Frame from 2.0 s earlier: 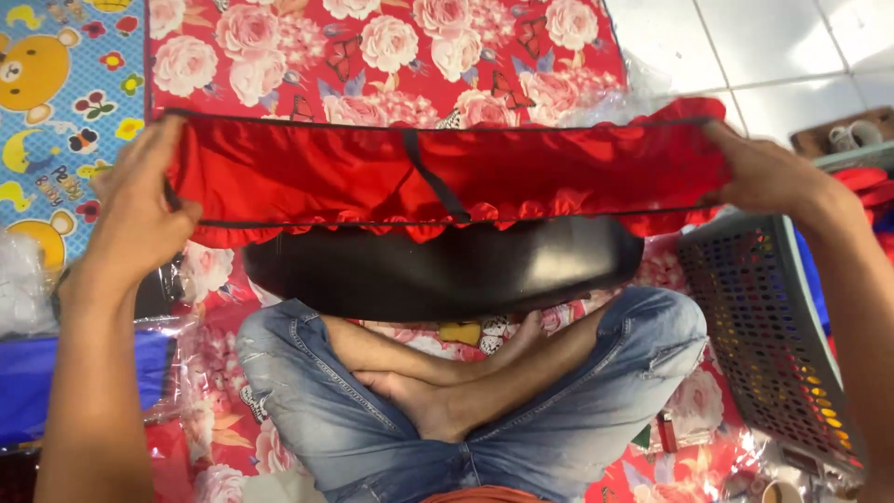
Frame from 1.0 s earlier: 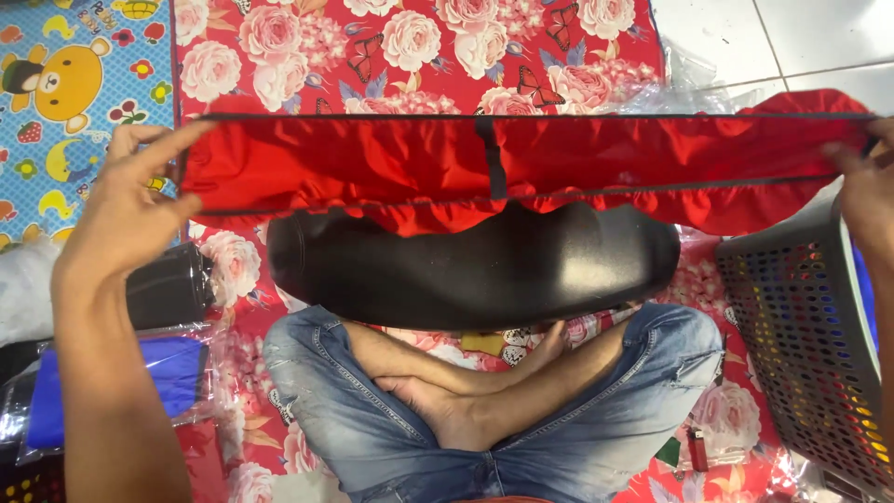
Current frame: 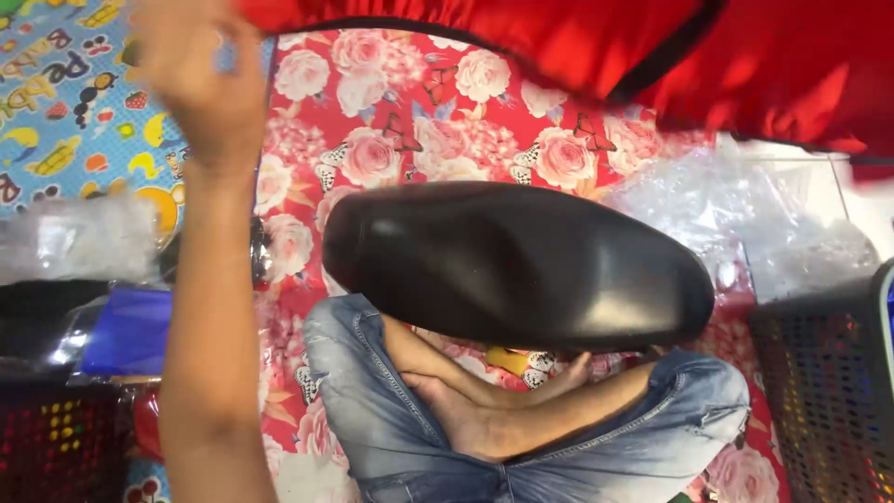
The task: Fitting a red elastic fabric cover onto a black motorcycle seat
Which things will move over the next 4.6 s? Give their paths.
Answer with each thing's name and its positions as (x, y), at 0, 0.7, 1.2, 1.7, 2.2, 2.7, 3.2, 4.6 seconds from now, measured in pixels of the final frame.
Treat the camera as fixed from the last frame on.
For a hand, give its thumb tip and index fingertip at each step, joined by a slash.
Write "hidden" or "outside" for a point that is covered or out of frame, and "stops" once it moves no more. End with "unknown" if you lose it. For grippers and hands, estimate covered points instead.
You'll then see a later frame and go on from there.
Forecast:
red fabric seat cover with black elastic trim: (629, 49) (526, 229) (550, 197) (535, 213) (538, 189) (516, 229) (512, 234) (485, 229)
left hand: (232, 28)/(243, 17) (247, 149)/(264, 110) (257, 189)/(252, 110) (242, 116)/(260, 105) (235, 191)/(232, 169) (316, 277)/(308, 266) (326, 278)/(316, 267) (324, 286)/(314, 280)
right hand: (815, 230)/(780, 199) (845, 235)/(820, 212) (837, 261)/(861, 194) (862, 189)/(854, 187) (835, 229)/(837, 218) (698, 327)/(703, 315) (702, 339)/(712, 325) (486, 277)/(483, 275)

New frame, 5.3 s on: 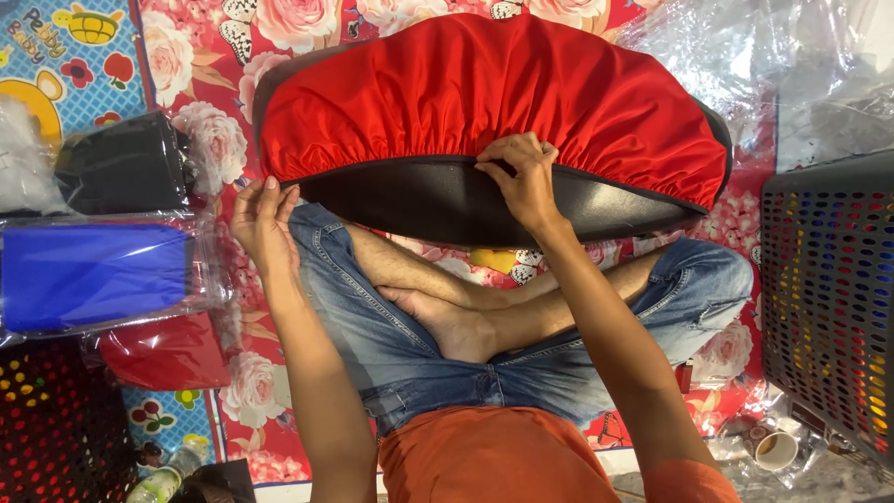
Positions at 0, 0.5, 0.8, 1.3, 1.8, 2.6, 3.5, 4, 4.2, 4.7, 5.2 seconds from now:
red fabric seat cover with black elastic trim: (489, 95) (501, 94) (509, 93) (531, 97) (532, 90) (499, 99) (456, 126) (453, 134) (442, 129) (543, 96) (554, 113)
left hand: (269, 179)/(263, 182) (268, 176)/(252, 175) (308, 196)/(289, 195) (498, 172)/(513, 160) (487, 177)/(491, 160) (238, 195)/(233, 192) (216, 266)/(208, 268) (213, 275)/(195, 277) (182, 277)/(153, 271) (739, 167)/(763, 136) (489, 210)/(484, 185)
right hand: (477, 164)/(478, 160) (547, 173)/(548, 158) (718, 215)/(747, 190) (706, 218)/(708, 207) (713, 229)/(713, 228) (706, 215)/(701, 204) (651, 198)/(689, 157) (428, 212)/(422, 193) (425, 212)/(421, 190) (553, 190)/(568, 173) (652, 186)/(672, 179)

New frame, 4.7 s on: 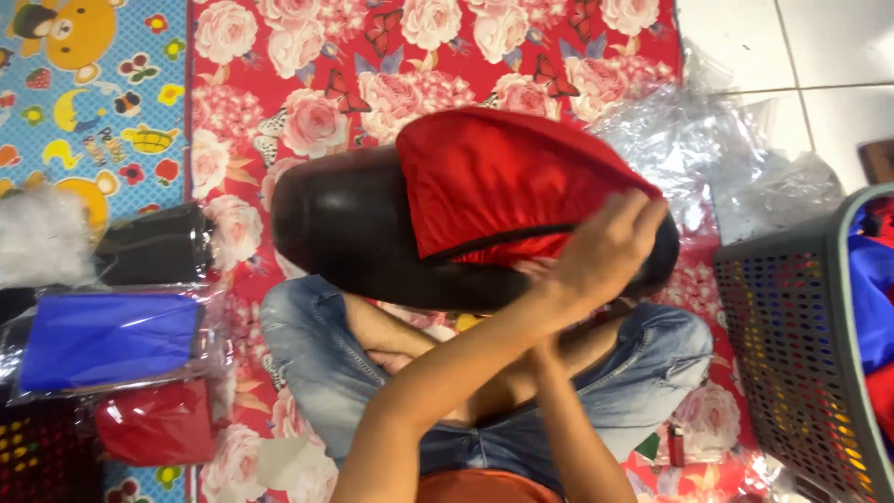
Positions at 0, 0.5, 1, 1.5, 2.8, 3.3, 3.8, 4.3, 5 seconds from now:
red fabric seat cover with black elastic trim: (503, 182) (519, 196) (510, 206) (498, 191) (493, 210) (484, 199) (476, 209) (477, 203) (481, 186)
left hand: (652, 226)/(661, 201) (467, 272)/(461, 251) (429, 252)/(435, 242) (421, 251)/(410, 232) (472, 300)/(461, 297) (492, 278)/(462, 280) (401, 180)/(379, 169) (400, 165)/(375, 160) (497, 273)/(478, 282)
right hand: (524, 257)/(535, 243) (614, 254)/(632, 249) (611, 259)/(633, 256) (606, 251)/(619, 249) (513, 101)/(520, 120) (496, 109)/(511, 102) (461, 101)/(478, 108) (472, 90)/(476, 97) (539, 240)/(557, 257)

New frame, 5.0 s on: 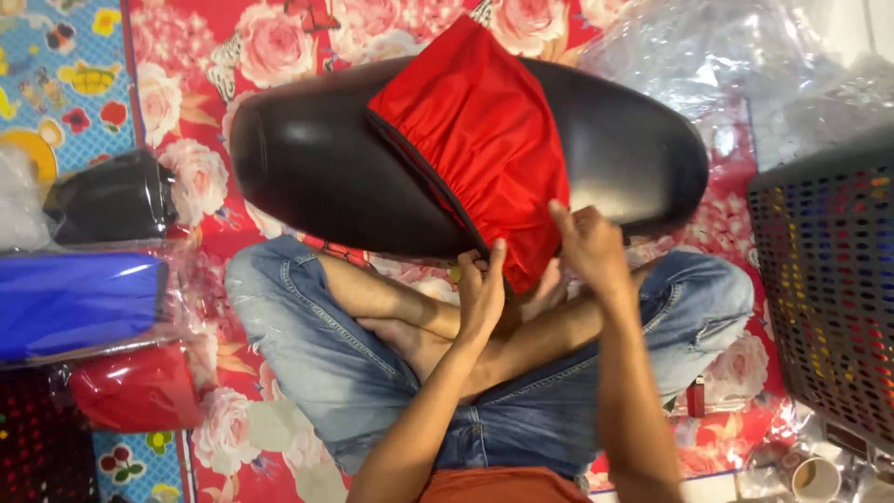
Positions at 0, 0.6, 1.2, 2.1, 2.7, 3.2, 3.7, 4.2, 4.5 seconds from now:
red fabric seat cover with black elastic trim: (482, 147) (475, 165) (477, 156) (467, 150) (487, 163) (486, 149) (512, 180) (501, 179) (500, 160)
left hand: (504, 244)/(483, 255) (451, 237)/(457, 246) (442, 224)/(451, 230) (442, 211)/(440, 212) (482, 273)/(476, 254) (492, 296)/(458, 267) (488, 300)/(493, 269) (479, 244)/(464, 245) (463, 212)/(454, 214)
right hand: (550, 204)/(570, 223) (504, 248)/(535, 243) (443, 215)/(450, 195) (438, 210)/(437, 203) (446, 214)/(449, 207) (491, 311)/(492, 240) (537, 288)/(531, 274) (512, 197)/(513, 192) (489, 161)/(492, 157)

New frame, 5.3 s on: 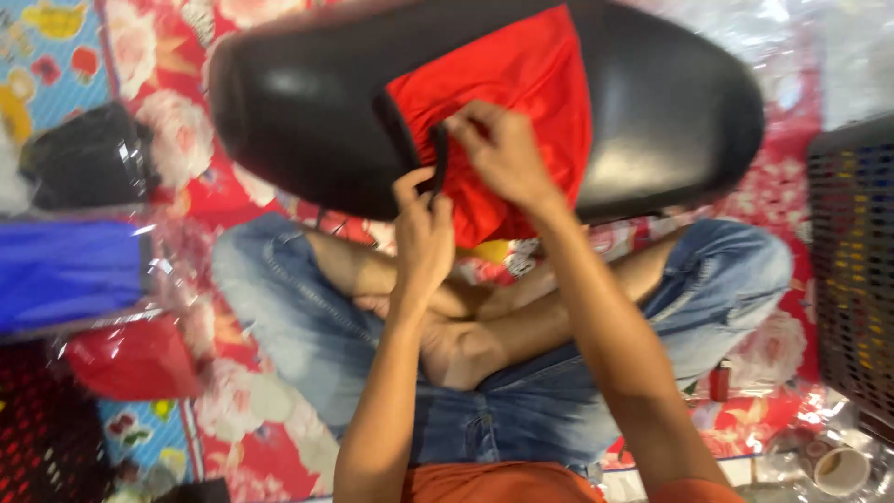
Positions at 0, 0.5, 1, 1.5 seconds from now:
red fabric seat cover with black elastic trim: (496, 112) (505, 121) (495, 150) (505, 166)
left hand: (442, 205)/(432, 179) (464, 266)/(470, 224) (458, 268)/(453, 211) (439, 271)/(450, 221)
right hand: (453, 129)/(451, 130) (451, 141)/(461, 127) (534, 259)/(516, 217) (555, 260)/(529, 231)

